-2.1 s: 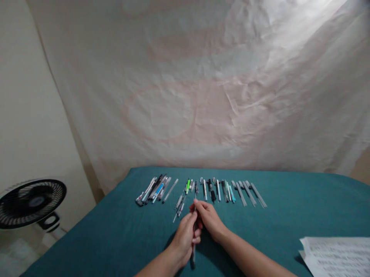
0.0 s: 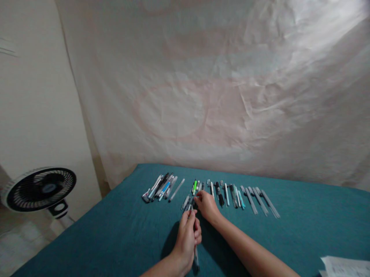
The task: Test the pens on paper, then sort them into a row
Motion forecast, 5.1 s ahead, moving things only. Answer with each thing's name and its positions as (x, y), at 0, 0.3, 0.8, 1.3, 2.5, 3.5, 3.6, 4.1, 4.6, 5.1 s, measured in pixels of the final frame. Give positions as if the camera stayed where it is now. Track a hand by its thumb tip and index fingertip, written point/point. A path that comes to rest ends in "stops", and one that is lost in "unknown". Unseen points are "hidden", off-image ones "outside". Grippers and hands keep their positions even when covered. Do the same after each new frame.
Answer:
clear pen with black grip: (194, 240) (194, 238) (195, 242) (202, 232) (203, 232) (203, 231) (202, 230) (192, 225) stops
left hand: (195, 211)/(197, 215) (193, 211)/(196, 215) (200, 211)/(202, 219) (207, 216)/(206, 222) (207, 212)/(207, 220) (207, 212)/(209, 219) (204, 211)/(206, 217) (191, 207)/(193, 214) stops
right hand: (195, 198)/(195, 197) (198, 204)/(194, 202) (197, 205)/(198, 215) (209, 201)/(207, 209) (211, 202)/(207, 208) (217, 193)/(211, 191) (213, 192)/(209, 190) (197, 205)/(195, 206) (194, 206)/(196, 203) (196, 198)/(197, 205)

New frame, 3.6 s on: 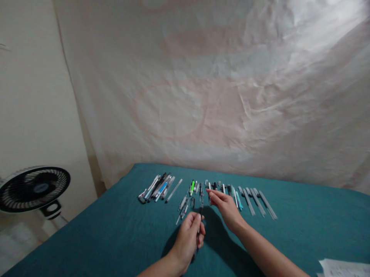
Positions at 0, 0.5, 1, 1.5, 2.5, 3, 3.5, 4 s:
clear pen with black grip: (198, 233) (188, 228) (188, 227) (189, 226) (203, 228) (189, 227) (193, 218) (199, 221)
thin pen ink refill: hidden hidden hidden hidden (207, 207) (202, 213) (195, 222) (195, 224)
left hand: (201, 213)/(203, 219) (187, 209)/(190, 216) (187, 208)/(190, 215) (188, 209)/(191, 215) (203, 220)/(205, 223) (187, 209)/(192, 215) (193, 210)/(197, 215) (191, 211)/(191, 209)
right hand: (211, 193)/(206, 192) (194, 206)/(192, 208) (190, 208)/(193, 205) (193, 200)/(194, 207) (209, 186)/(209, 192) (197, 199)/(197, 205) (195, 199)/(196, 205) (198, 201)/(199, 203)

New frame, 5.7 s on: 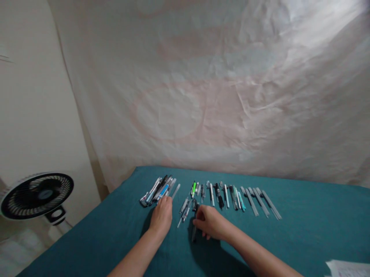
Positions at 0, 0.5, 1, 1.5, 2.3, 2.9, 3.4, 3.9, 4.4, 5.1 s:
frosted translucent pen: (174, 195) (181, 190) (214, 220) (214, 240) (210, 249) (210, 248) (209, 247) (208, 245) (211, 226) (186, 201)
left hand: (171, 205)/(176, 204) (177, 198)/(177, 194) (215, 216)/(218, 217) (213, 215)/(217, 220) (210, 217)/(214, 223) (208, 219)/(211, 222) (205, 219)/(208, 220) (206, 216)/(211, 219) (208, 214)/(216, 217) (187, 200)/(189, 199)
right hand: (196, 222)/(197, 220) (209, 189)/(209, 194) (209, 190)/(205, 195) (211, 208)/(214, 216) (207, 207)/(213, 219) (207, 204)/(207, 205) (207, 212)/(203, 203) (203, 203)/(206, 212) (205, 194)/(208, 202) (202, 200)/(207, 215)

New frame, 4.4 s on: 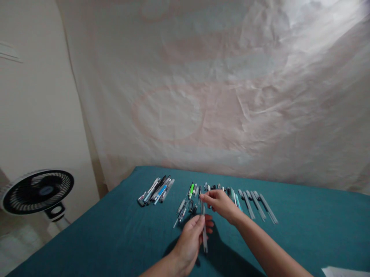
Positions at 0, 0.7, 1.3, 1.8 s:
frosted translucent pen: (205, 226) (182, 201) stops
left hand: (203, 215)/(211, 218) (184, 200)/(185, 200) (183, 201)/(185, 202) (183, 200)/(185, 203)
right hand: (201, 195)/(204, 204) (198, 201)/(202, 216) (198, 201)/(200, 213) (199, 199)/(201, 217)

